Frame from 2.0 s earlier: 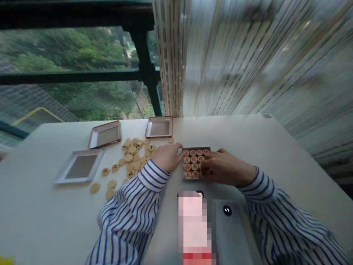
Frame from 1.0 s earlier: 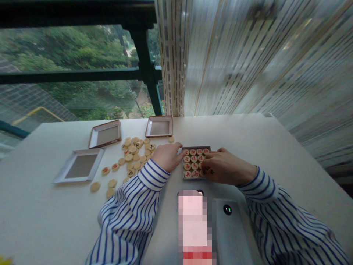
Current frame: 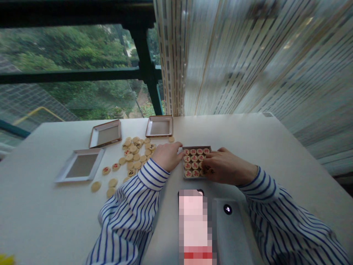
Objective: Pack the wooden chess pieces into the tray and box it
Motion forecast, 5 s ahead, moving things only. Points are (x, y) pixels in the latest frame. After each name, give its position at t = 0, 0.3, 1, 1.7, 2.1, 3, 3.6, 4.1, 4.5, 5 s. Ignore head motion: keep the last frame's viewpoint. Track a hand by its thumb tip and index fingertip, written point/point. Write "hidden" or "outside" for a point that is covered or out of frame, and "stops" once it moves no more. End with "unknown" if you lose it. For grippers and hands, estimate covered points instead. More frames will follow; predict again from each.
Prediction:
left hand: (185, 152)/(182, 147) (185, 152)/(182, 147) (183, 150)/(182, 145) (184, 146)/(183, 148) (187, 148)/(186, 149) (147, 162)/(149, 161) (129, 172)/(133, 168) (129, 170)/(133, 167) (138, 174)/(141, 169) (141, 173)/(144, 168)
right hand: (206, 174)/(207, 172) (212, 169)/(213, 169) (216, 162)/(218, 166) (216, 155)/(215, 157) (216, 154)/(215, 155) (203, 158)/(203, 157) (191, 164)/(191, 164) (182, 166)/(183, 166) (172, 172)/(171, 170) (161, 177)/(160, 174)

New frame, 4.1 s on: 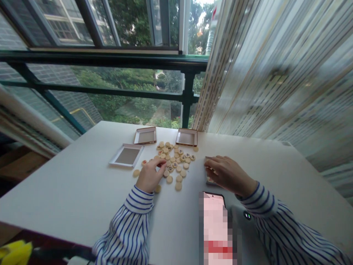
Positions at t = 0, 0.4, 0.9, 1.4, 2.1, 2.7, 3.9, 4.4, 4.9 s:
round wooden chess piece: (183, 174) (183, 174) (183, 174) (184, 173) (182, 168) (182, 168) (181, 169) (188, 166) (199, 163)
left hand: (166, 165)/(167, 163) (170, 170)/(172, 167) (172, 170)/(175, 167) (173, 171)/(176, 168) (178, 173)/(178, 166) (183, 174)/(182, 166) (181, 173)/(182, 166) (188, 170)/(189, 164) (199, 167)/(199, 161)
right hand: (209, 169)/(208, 170) (199, 174)/(197, 172) (187, 177)/(186, 175) (185, 176)/(185, 175) (183, 169)/(182, 170) (182, 167)/(182, 169) (199, 161)/(196, 163) (207, 162)/(201, 162) (221, 156)/(213, 155)

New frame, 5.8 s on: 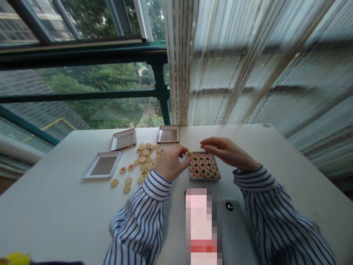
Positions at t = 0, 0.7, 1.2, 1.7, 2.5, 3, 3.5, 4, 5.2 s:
round wooden chess piece: (189, 155) (196, 155) (197, 155) (196, 156) (196, 158) (199, 162) (200, 167) (200, 170) (200, 171)
left hand: (190, 158)/(189, 153) (197, 159)/(194, 155) (199, 158)/(196, 158) (198, 154)/(197, 157) (196, 158)/(197, 157) (192, 156)/(192, 156) (191, 159)/(189, 156) (191, 161)/(189, 156) (192, 162)/(189, 156)
right hand: (204, 148)/(199, 146) (202, 154)/(199, 153) (201, 158)/(197, 157) (200, 160)/(196, 157) (199, 164)/(196, 161) (202, 166)/(199, 165) (204, 171)/(202, 170) (202, 173)/(203, 173) (204, 174)/(204, 175)

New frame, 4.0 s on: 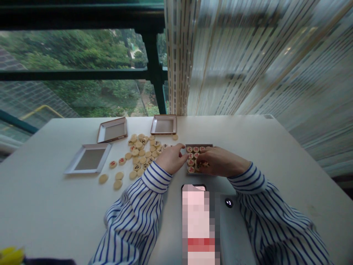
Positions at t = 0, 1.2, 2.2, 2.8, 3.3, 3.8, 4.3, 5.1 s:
left hand: (189, 155)/(186, 149) (190, 156)/(186, 149) (190, 156)/(186, 149) (190, 156)/(185, 149) (190, 156)/(185, 150) (186, 153)/(183, 146) (180, 145)/(179, 140) (149, 144)/(149, 141)
right hand: (200, 168)/(201, 167) (202, 168)/(202, 169) (202, 168)/(202, 168) (202, 168)/(202, 168) (200, 168)/(202, 167) (209, 151)/(207, 152) (207, 150)/(206, 151) (200, 149)/(198, 149)

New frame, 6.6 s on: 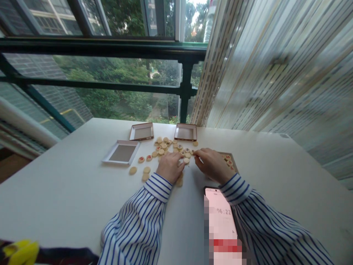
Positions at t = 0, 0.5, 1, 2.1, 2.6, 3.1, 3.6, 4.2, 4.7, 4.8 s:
round wooden chess piece: (180, 163) hidden hidden (181, 155) (181, 155) (183, 158) (185, 159) (186, 159) (188, 159) (190, 159)
left hand: (184, 163)/(184, 158) (181, 166)/(184, 161) (179, 166)/(183, 162) (181, 157)/(182, 153) (181, 155)/(180, 153) (182, 156)/(183, 156) (185, 158)/(184, 160) (185, 160)/(186, 156) (188, 159)/(187, 155) (189, 158)/(188, 154)
right hand: (196, 157)/(194, 156) (194, 160)/(191, 160) (192, 161)/(190, 161) (193, 162)/(190, 161) (193, 162)/(189, 161) (191, 161)/(188, 159) (189, 162)/(184, 159) (191, 160)/(186, 157) (194, 159)/(188, 156) (196, 159)/(190, 157)

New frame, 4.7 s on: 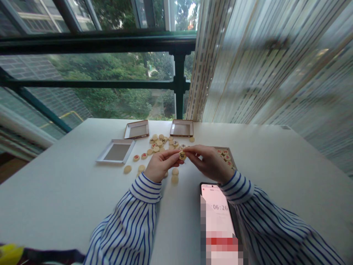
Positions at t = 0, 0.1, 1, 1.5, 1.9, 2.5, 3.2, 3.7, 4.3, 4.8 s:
round wooden chess piece: (182, 155) (183, 155) (204, 152) (206, 154) (206, 157) (206, 158) (207, 159) (209, 163) stops
left hand: (181, 155)/(182, 151) (183, 154)/(183, 151) (205, 149)/(204, 147) (209, 156)/(207, 152) (207, 155)/(206, 155) (207, 156)/(205, 156) (204, 154)/(204, 157) (202, 157)/(201, 159) stops
right hand: (187, 155)/(181, 153) (190, 155)/(183, 153) (210, 152)/(205, 151) (211, 157)/(207, 156) (211, 160)/(206, 159) (209, 161)/(206, 160) (210, 163)/(210, 161) (213, 166)/(210, 163) (211, 169)/(211, 166) (211, 170)/(209, 167)

